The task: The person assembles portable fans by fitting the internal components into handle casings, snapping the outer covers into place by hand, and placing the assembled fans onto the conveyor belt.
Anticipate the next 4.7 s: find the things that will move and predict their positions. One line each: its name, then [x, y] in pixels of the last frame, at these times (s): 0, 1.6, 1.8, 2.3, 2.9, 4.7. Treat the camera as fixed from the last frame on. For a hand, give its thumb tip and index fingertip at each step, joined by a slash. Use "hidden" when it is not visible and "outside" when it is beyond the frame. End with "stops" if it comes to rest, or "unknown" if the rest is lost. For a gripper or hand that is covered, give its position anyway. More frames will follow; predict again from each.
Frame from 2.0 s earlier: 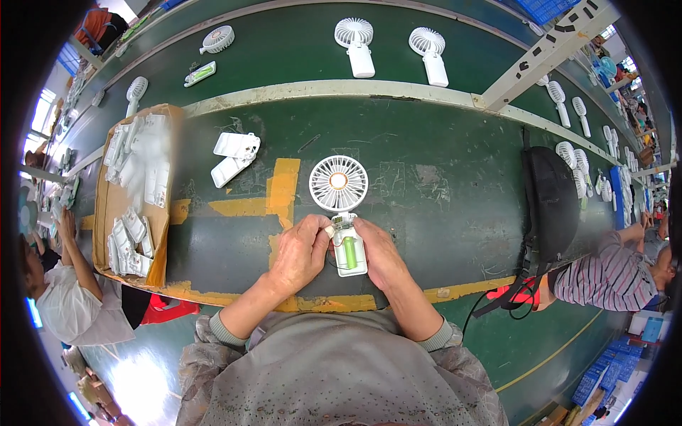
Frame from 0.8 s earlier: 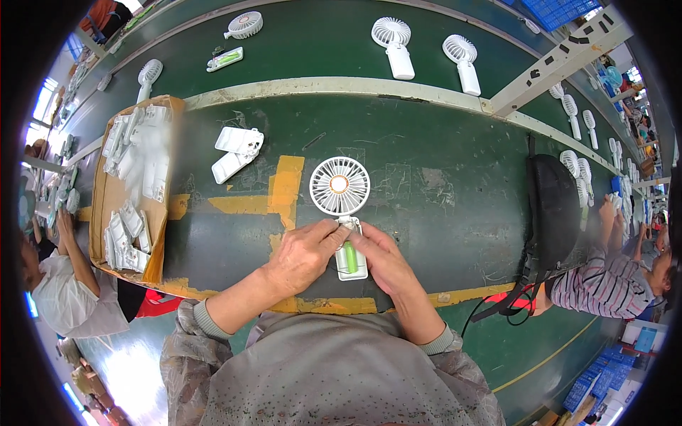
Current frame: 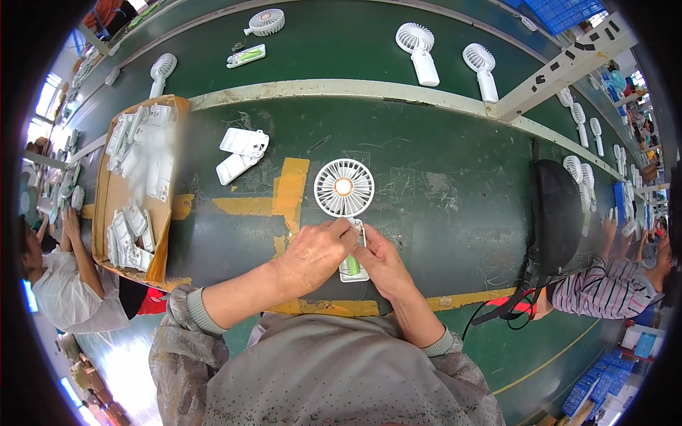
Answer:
white handle cover: [237, 165] [249, 151] [252, 127] [306, 225] [338, 250] [346, 248]
left hand: [338, 251]/[353, 231] [235, 147]/[246, 123] [241, 155]/[245, 130] [295, 252]/[285, 220] [336, 280]/[317, 235] [349, 271]/[337, 252]
right hand: [350, 244]/[344, 225] [362, 224]/[347, 222] [362, 224]/[348, 221] [360, 225]/[345, 223] [358, 237]/[345, 218] [363, 238]/[350, 217]

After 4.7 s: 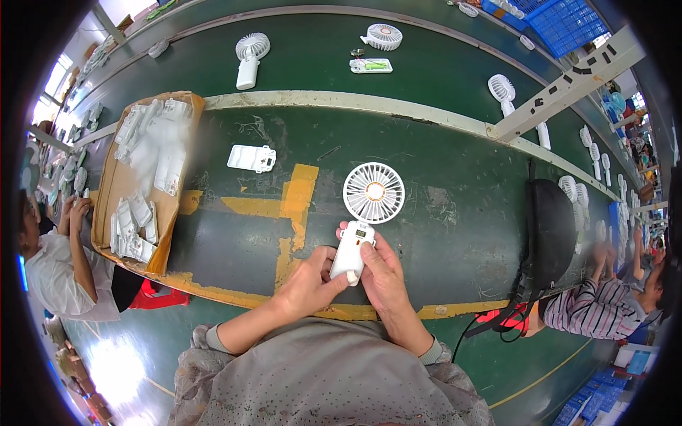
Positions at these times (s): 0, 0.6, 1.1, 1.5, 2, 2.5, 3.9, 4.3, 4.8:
white handheld fan: [365, 216] [375, 220] [383, 193] [357, 34] [456, 69] stops
white handle cover: [352, 251] [354, 255] [356, 223] [334, 69] [354, 43] stops
round white fan head: [384, 36] [384, 36] [384, 36] [384, 36] [384, 36] [413, 61] [293, 196] [331, 220] [339, 209]
handle casing with green battery: [371, 66] [371, 66] [371, 66] [371, 66] [419, 68] [431, 106] [385, 252] [362, 269] [359, 268]
left hand: [351, 275]/[340, 258] [357, 276]/[344, 265] [352, 249]/[341, 231] [326, 92]/[325, 70] [409, 91]/[410, 73] [393, 133]/[403, 118] [297, 189]/[296, 154] [337, 216]/[331, 172] [340, 209]/[332, 173]
right hand: [366, 244]/[354, 224] [365, 246]/[360, 226] [372, 219]/[361, 203] [357, 219]/[349, 210] unknown

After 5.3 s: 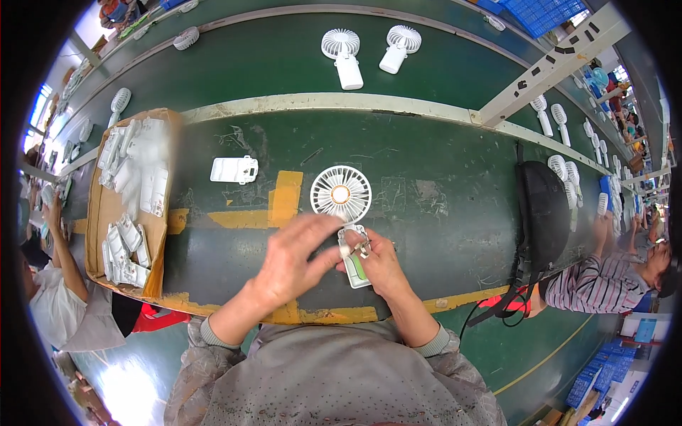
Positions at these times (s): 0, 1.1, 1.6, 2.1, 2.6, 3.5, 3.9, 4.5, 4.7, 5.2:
handle casing with green battery: [356, 257] [352, 256] [350, 257] [350, 257] [350, 256] [351, 256] [345, 257] stops
white handle cover: [234, 169] [234, 169] [234, 169] [234, 169] [234, 169] [234, 169] [234, 169] [234, 169] [234, 169] [291, 225]
left hand: [338, 249]/[338, 220] [326, 244]/[327, 238] [326, 244]/[326, 238] [327, 246]/[332, 234] [327, 257]/[341, 237] [322, 247]/[334, 230] [331, 259]/[332, 252] [304, 249]/[315, 233] [233, 194]/[243, 168] [282, 246]/[274, 213]
right hand: [347, 235]/[339, 239] [361, 223]/[339, 230] [356, 230]/[339, 232] [355, 231]/[340, 233] [344, 250]/[336, 235] [352, 231]/[337, 236] stops

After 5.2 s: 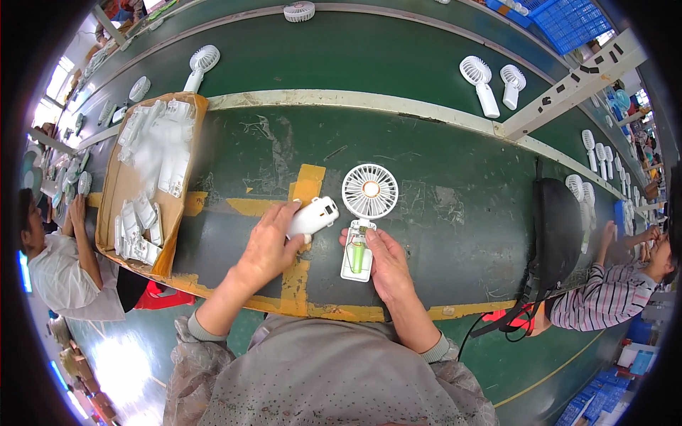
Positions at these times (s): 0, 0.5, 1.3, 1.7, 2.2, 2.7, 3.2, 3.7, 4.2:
round white fan head: [370, 191] [376, 192] [365, 193] [364, 196] [386, 197] [393, 204] [372, 172] outside [207, 33]
handle casing with green battery: [358, 252] [363, 254] [359, 253] [354, 256] [355, 259] [358, 261] [353, 239] [279, 30] [143, 101]
white handle cover: [311, 218] [337, 242] [357, 251] [354, 254] [353, 257] [355, 259] [351, 236] [286, 37] [143, 101]
left hand: [299, 238]/[295, 205] [330, 269]/[313, 233] [345, 282]/[333, 241] [350, 286]/[336, 243] [357, 275]/[350, 262] [359, 278]/[349, 260] [355, 253]/[358, 250] [324, 80]/[316, 57] [258, 124]/[227, 89]
right hand: [370, 232]/[355, 228] [369, 233]/[354, 229] [360, 258]/[348, 227] [356, 248]/[349, 229] [370, 249]/[361, 224] [368, 247]/[363, 226] [357, 223]/[352, 208] [332, 212]/[329, 200] [343, 207]/[336, 199]

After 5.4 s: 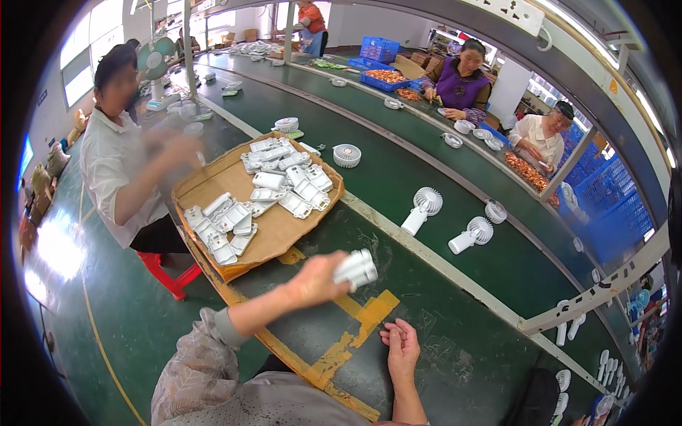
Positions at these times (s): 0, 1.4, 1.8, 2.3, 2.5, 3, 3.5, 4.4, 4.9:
white handle cover: [357, 275] [362, 289] [355, 286] [357, 288] [356, 287] [360, 286] stops
bunch of white handle covers: [232, 220] [232, 220] [232, 220] [230, 207] [225, 194] [316, 212] [336, 259] [326, 262] [326, 262]
white handle cover: hidden hidden hidden hidden hidden hidden [261, 250] [258, 249] [273, 266]
left hand: [348, 288]/[345, 266] [303, 262]/[293, 225] [250, 251]/[237, 208] [235, 225]/[236, 205] [228, 212]/[227, 187] [305, 218]/[312, 196] [330, 252]/[327, 244] [247, 255]/[261, 241] [306, 273]/[305, 250]
right hand: [393, 331]/[397, 319] [345, 310]/[364, 287] [346, 308]/[359, 288] [349, 308]/[360, 290] [349, 307]/[358, 290] [350, 308]/[358, 290] [349, 310]/[366, 283] [342, 312]/[352, 289] [343, 310]/[348, 296]

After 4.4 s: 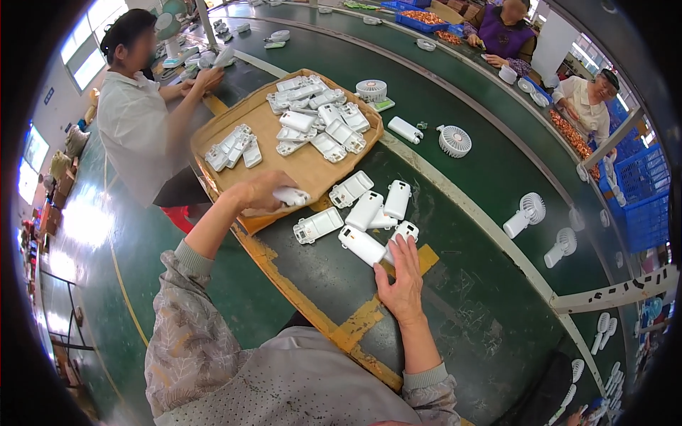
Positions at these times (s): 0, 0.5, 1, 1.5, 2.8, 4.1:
white handle cover: [402, 241] [404, 240] [403, 246] [400, 244] [422, 247] [422, 247]
white handle cover: [291, 196] [307, 215] [326, 236] [342, 223] stops
round white fan head: [371, 89] [371, 89] [371, 89] [371, 89] [526, 303] [495, 288]
handle casing with green battery: [380, 104] [380, 104] [380, 104] [380, 104] [476, 333] [469, 345]
left hand: [278, 202]/[295, 187] [344, 224]/[344, 198] [316, 249]/[315, 240] [341, 245]/[340, 219] [412, 322]/[426, 318] [437, 265]/[438, 252]
right hand: [380, 268]/[393, 243] [381, 266]/[388, 251] [390, 261]/[406, 245] [385, 260]/[401, 243] [440, 317]/[451, 303] [431, 337]/[440, 330]

